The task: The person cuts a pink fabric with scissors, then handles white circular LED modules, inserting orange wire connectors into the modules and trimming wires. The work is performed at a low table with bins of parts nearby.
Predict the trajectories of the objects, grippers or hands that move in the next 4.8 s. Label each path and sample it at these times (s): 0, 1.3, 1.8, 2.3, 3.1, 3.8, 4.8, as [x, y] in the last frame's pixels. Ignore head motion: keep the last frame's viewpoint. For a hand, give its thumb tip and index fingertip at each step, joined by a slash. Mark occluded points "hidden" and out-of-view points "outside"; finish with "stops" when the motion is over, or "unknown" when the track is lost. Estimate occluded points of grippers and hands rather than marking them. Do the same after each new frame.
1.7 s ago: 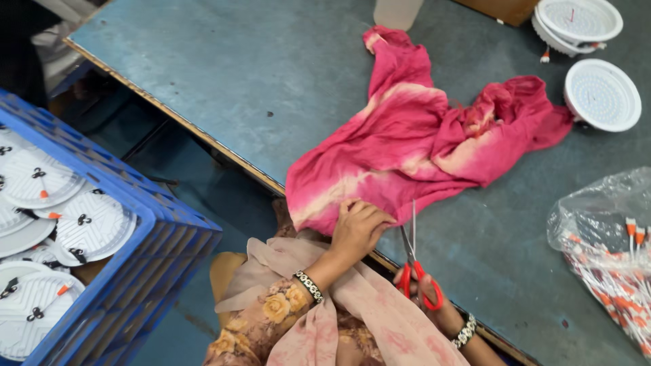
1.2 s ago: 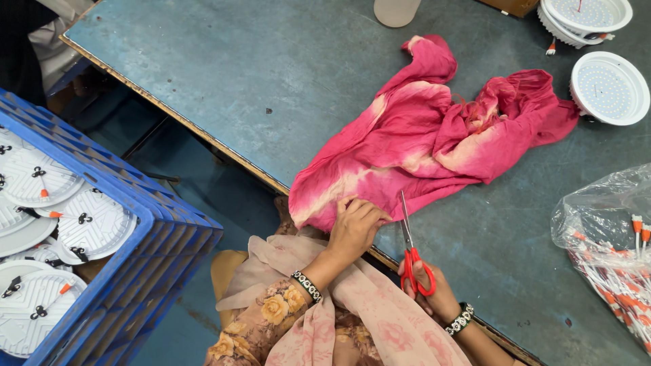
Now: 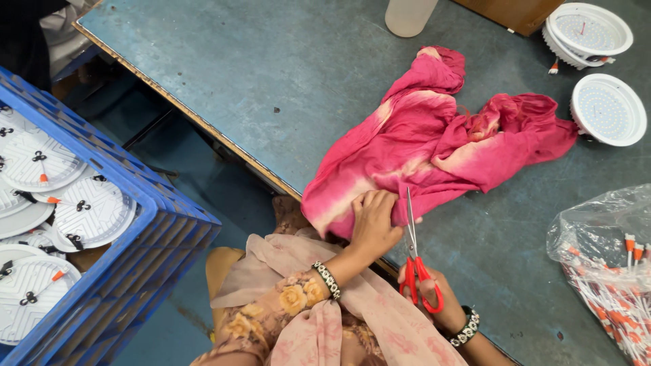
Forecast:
red-handled scissors: [415, 262] [414, 251] [419, 250] [419, 249] [417, 252] [500, 315] outside
left hand: [398, 226]/[395, 202] [407, 217]/[408, 203] [401, 222]/[409, 210] [403, 225]/[408, 214] [399, 225]/[404, 215] [394, 217]/[390, 201] [402, 242]/[390, 201]
right hand: [435, 283]/[402, 280] [429, 271]/[400, 270] [447, 262]/[403, 266] [449, 257]/[403, 259] [448, 266]/[413, 278] [481, 333]/[484, 296] outside

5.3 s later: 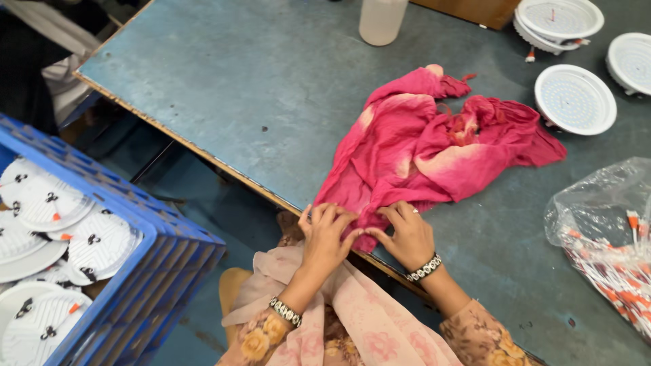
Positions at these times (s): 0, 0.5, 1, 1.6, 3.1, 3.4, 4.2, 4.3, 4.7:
pink tie-dye fabric: [427, 153] [424, 152] [423, 152] [424, 151] [394, 163] [389, 163] [396, 158] [397, 161] [422, 163]
left hand: [359, 232]/[355, 217] [347, 213]/[350, 208] [352, 190]/[360, 184] [344, 176]/[352, 176] [320, 183]/[304, 151] [335, 185]/[333, 175] [207, 126]/[214, 126] [171, 123]/[182, 122] [53, 121]/[57, 131]
right hand: [368, 229]/[380, 211] [375, 217]/[379, 213] [387, 194]/[396, 193] [418, 186]/[429, 186] [393, 175]/[392, 152] [392, 179]/[397, 172] [470, 159]/[478, 156] [500, 158]/[509, 153] [587, 139]/[602, 146]

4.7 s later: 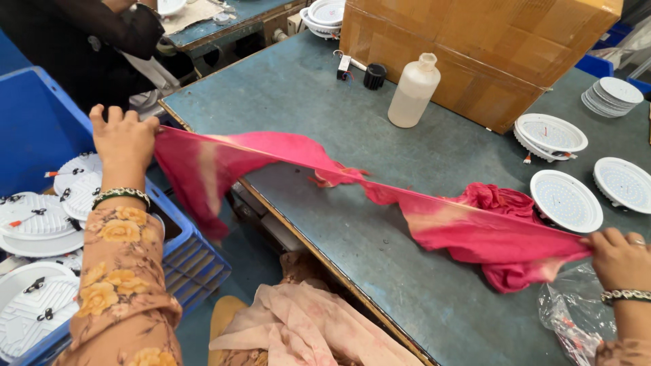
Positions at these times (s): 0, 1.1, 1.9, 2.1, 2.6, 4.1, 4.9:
pink tie-dye fabric: [432, 219] [436, 219] [459, 226] [462, 225] [452, 224] [417, 210] [420, 222]
left hand: [154, 123]/[152, 131] [353, 232]/[348, 215] [361, 229]/[352, 226] [364, 225]/[355, 222] [295, 208]/[288, 195] [350, 188]/[352, 165] [357, 246]/[357, 220]
right hand: [579, 233]/[593, 242] [382, 227]/[386, 214] [393, 219]/[404, 217] [397, 218]/[407, 218] [497, 190]/[490, 192] [458, 194]/[463, 179] outside

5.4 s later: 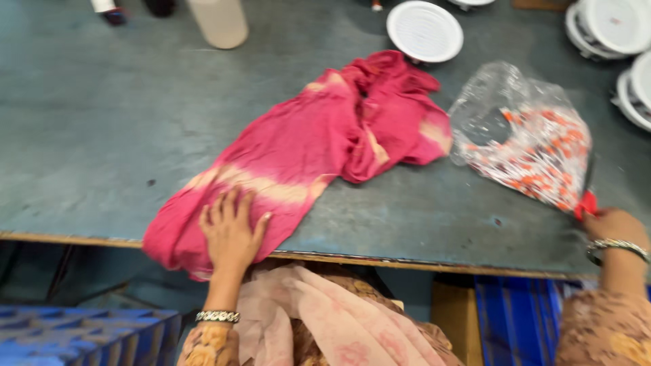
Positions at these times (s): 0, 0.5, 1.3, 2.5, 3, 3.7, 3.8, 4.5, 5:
pink tie-dye fabric: [305, 147] [308, 155] [290, 158] [299, 168] [305, 160] [307, 155] [306, 156] [305, 159] [301, 164]
red-handled scissors: [587, 198] [498, 213] [343, 240] [340, 245] [337, 243] [331, 237] [330, 236] [334, 241] [333, 246]
left hand: [267, 215]/[249, 191] [255, 228]/[233, 204] [279, 242]/[282, 239] [283, 217]/[300, 208] [295, 218]/[301, 214] [303, 221]/[310, 218] [301, 221]/[309, 218] [284, 219]/[290, 214] [296, 235]/[299, 227]
right hand: [584, 211]/[596, 213] [545, 188]/[569, 184] [350, 252]/[349, 260] [351, 267]/[344, 265] [364, 246]/[335, 265] [360, 237]/[328, 260] [358, 238]/[329, 258] [351, 256]/[332, 261] [355, 255]/[330, 265]

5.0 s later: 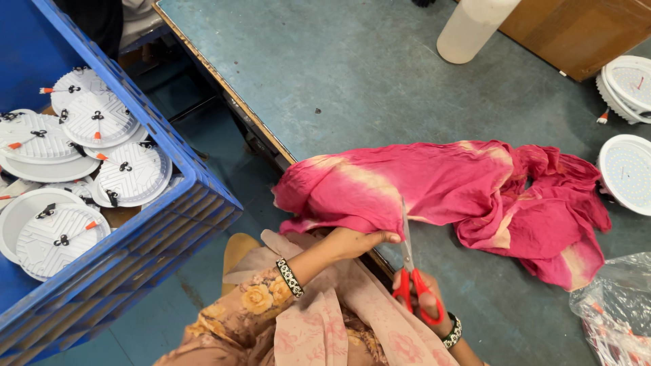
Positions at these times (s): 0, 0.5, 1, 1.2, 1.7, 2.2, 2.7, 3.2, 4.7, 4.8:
pink tie-dye fabric: [448, 190] [448, 192] [476, 190] [470, 187] [479, 196] [467, 196] [470, 199] stops
red-handled scissors: [411, 271] [402, 265] outside outside hidden hidden hidden hidden hidden hidden
left hand: [395, 238]/[397, 234] [388, 232]/[391, 231] [374, 200]/[376, 210] [356, 200]/[360, 213] [330, 205]/[333, 223] [324, 191]/[322, 212] [336, 225]/[340, 240] [364, 224]/[363, 221] [356, 228]/[355, 225] [356, 229]/[355, 226]
right hand: [439, 298]/[394, 283] [397, 295]/[391, 280] outside outside [404, 248]/[421, 231] [344, 232]/[357, 236] [372, 212]/[381, 224] [378, 217]/[378, 222] [369, 229]/[368, 225] [369, 230]/[369, 226]

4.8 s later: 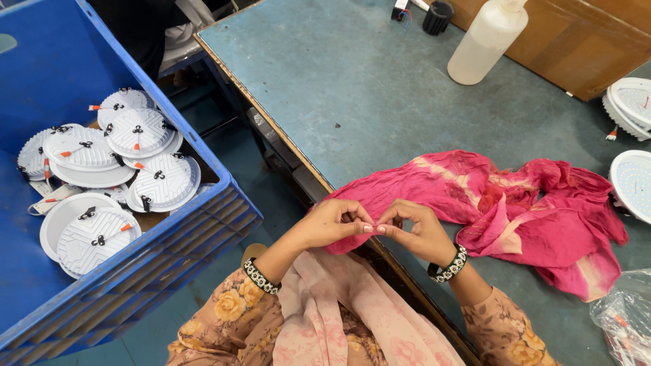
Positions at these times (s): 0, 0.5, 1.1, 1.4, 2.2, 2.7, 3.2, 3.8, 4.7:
pink tie-dye fabric: [483, 203] [481, 203] [485, 205] [482, 201] [488, 204] [483, 204] [488, 219] [468, 207] [544, 221]
small pink fabric piece: hidden hidden hidden hidden hidden hidden hidden [300, 200] [303, 172]
left hand: [369, 229]/[368, 227] [366, 227]/[365, 225] [367, 227]/[366, 226] [375, 230]/[372, 228] [370, 262]/[368, 238] [349, 250]/[345, 252] [365, 303]/[357, 295] [270, 159]/[271, 157] [279, 89]/[280, 90]
right hand: [381, 231]/[381, 228] [379, 230]/[383, 232] [391, 227]/[398, 234] [385, 232]/[387, 233] [390, 246]/[403, 246] [396, 249]/[409, 250] [398, 301]/[413, 298] [493, 204]/[493, 203] [496, 176]/[492, 174]

